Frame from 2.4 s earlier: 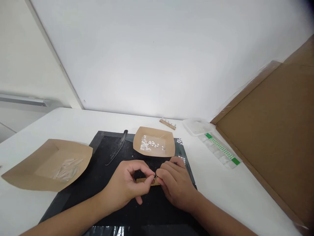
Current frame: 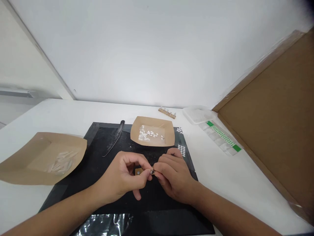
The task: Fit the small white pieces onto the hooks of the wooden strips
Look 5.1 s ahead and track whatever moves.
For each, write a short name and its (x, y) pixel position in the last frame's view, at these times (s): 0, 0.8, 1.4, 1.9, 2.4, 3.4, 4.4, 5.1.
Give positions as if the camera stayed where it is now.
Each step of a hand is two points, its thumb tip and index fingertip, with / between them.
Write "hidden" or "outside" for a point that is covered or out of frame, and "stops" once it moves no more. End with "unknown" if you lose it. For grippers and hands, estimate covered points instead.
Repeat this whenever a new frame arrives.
small metal peg with white tip: (152, 171) (154, 169) (151, 167) (151, 164) (152, 163) (153, 160) (144, 169) (144, 168)
left hand: (154, 174)/(152, 177) (154, 170)/(155, 174) (154, 165)/(151, 169) (153, 161)/(151, 164) (149, 156)/(147, 159) (140, 157)/(141, 152) (147, 174)/(146, 163) (142, 173)/(143, 166)
right hand: (156, 171)/(155, 174) (159, 167)/(155, 169) (155, 166)/(151, 168) (153, 164)/(151, 164) (152, 165)/(151, 163) (156, 159)/(154, 160) (146, 168)/(147, 167) (148, 170)/(146, 167)

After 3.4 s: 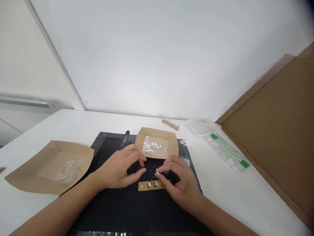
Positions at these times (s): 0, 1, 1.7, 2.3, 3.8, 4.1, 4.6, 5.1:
small metal peg with white tip: (158, 173) (148, 182) stops
small metal peg with white tip: (149, 185) (149, 185) (149, 185) (149, 185) (150, 181) (151, 181) (158, 175) (157, 186)
left hand: (144, 169)/(145, 164) (151, 188)/(149, 176) (145, 187)/(146, 179) (145, 187)/(145, 180) (146, 189)/(145, 180) (146, 189)/(144, 179) (148, 193)/(146, 177) (150, 182)/(158, 181)
right hand: (160, 172)/(158, 173) (149, 182)/(150, 180) (151, 184)/(149, 180) (153, 180)/(149, 181) (155, 180)/(156, 178) (155, 180)/(158, 182) (163, 171)/(161, 175) (158, 181)/(157, 183)

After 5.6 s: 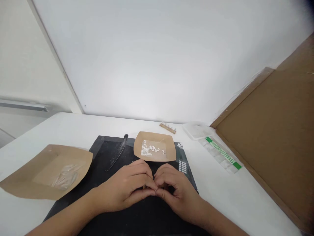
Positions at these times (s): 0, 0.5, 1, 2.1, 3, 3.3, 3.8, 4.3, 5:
small metal peg with white tip: (157, 188) (155, 195) (155, 193) (157, 188) (158, 184) (156, 187) stops
left hand: (153, 191)/(158, 189) (151, 196)/(158, 196) (152, 193)/(159, 193) (152, 187)/(159, 186) (152, 184)/(157, 185) stops
right hand: (154, 189)/(156, 192) (154, 198)/(158, 199) (156, 195)/(158, 196) (159, 188)/(162, 194) (158, 187)/(160, 190) (158, 188)/(161, 193) (156, 187)/(161, 193) (158, 187)/(162, 193) (157, 184)/(161, 192)

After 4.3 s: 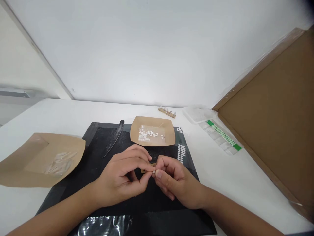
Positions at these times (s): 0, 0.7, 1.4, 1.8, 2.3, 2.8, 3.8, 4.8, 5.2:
small metal peg with white tip: (154, 172) (153, 172) (154, 172) (154, 171) (153, 174) (152, 178) (151, 181) (151, 170) (153, 166)
left hand: (149, 171)/(156, 172) (148, 170)/(154, 171) (150, 173)/(155, 178) (150, 171)/(156, 173) (148, 171)/(155, 176) (150, 173)/(154, 180) (150, 174)/(155, 181) (149, 176)/(154, 169) (151, 171)/(156, 167)
right hand: (155, 173)/(160, 178) (154, 170)/(159, 177) (156, 173)/(159, 180) (156, 171)/(161, 178) (148, 182)/(157, 179) (148, 185)/(157, 183) (149, 194)/(157, 186) (156, 171)/(153, 170) (158, 168)/(156, 168)

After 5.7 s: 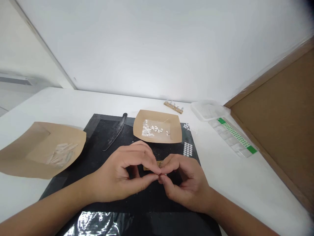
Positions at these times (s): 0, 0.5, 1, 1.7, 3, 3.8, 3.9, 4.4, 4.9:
small metal peg with white tip: (159, 176) (160, 173) (160, 172) (160, 168) (154, 170) (153, 171) (154, 172) (159, 169) (158, 165)
left hand: (154, 177)/(162, 174) (153, 174)/(161, 174) (157, 176)/(161, 172) (157, 173)/(160, 172) (154, 173)/(150, 170) (155, 173)/(150, 171) (156, 172)/(152, 170) (159, 172)/(155, 170) (160, 163)/(155, 163)
right hand: (162, 177)/(161, 175) (163, 175)/(163, 177) (160, 174)/(164, 183) (165, 172)/(161, 177) (160, 177)/(158, 180) (158, 174)/(157, 178) (158, 175)/(158, 179) (163, 176)/(158, 178) (161, 164)/(158, 164)

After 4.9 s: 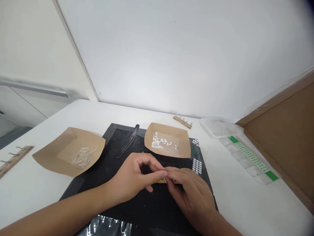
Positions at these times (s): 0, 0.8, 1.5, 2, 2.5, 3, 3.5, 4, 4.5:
left hand: (169, 175)/(165, 175) (163, 191)/(163, 172) (159, 181)/(158, 174) (157, 180)/(158, 174) (157, 181)/(158, 174) (157, 181)/(158, 174) (157, 180)/(159, 175) (155, 181)/(159, 175) (164, 185)/(166, 173)
right hand: (170, 177)/(167, 176) (167, 172)/(167, 174) (163, 179)/(165, 177) (168, 176)/(166, 177) (168, 177)/(167, 178) (166, 178)/(167, 179) (166, 182)/(170, 175) (171, 175)/(172, 177) (174, 176)/(172, 178)

